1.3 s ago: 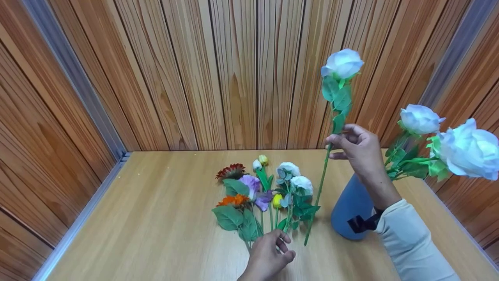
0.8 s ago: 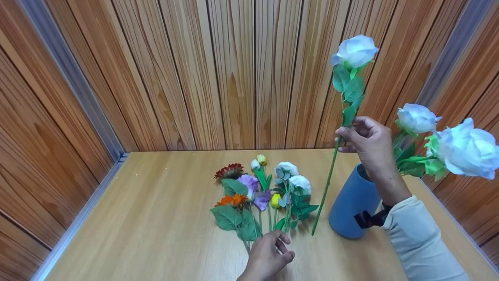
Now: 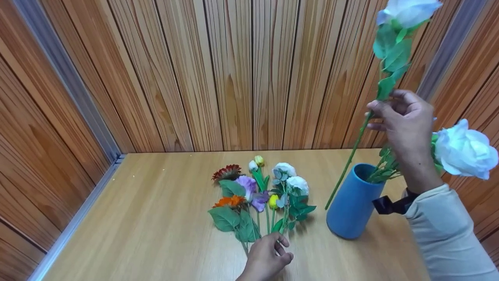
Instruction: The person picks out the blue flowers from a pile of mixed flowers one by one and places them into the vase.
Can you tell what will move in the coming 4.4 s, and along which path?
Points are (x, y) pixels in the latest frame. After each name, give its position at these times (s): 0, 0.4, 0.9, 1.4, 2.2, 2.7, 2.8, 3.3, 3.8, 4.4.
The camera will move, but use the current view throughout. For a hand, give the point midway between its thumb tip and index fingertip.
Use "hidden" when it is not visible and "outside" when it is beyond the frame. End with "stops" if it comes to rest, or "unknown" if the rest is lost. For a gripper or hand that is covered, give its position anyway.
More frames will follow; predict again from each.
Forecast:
pale blue rose with long leafy stem: (386, 86) (402, 73) (435, 50) (453, 44) (422, 69) (407, 83) (405, 87) (389, 103) (378, 118) (368, 134)
right hand: (380, 98) (397, 84) (423, 62) (443, 54) (417, 75) (404, 89) (402, 92) (389, 110) (377, 123) (366, 143)

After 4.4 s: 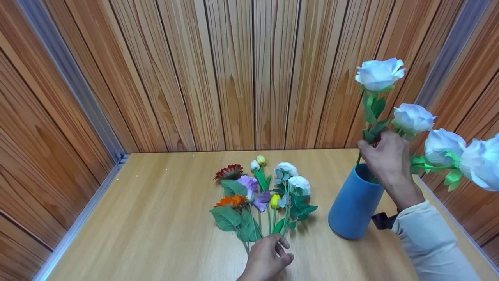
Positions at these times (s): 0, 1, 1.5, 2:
pale blue rose with long leafy stem: (370, 133) (361, 140) stops
right hand: (367, 142) (362, 155) (360, 149) (361, 148)

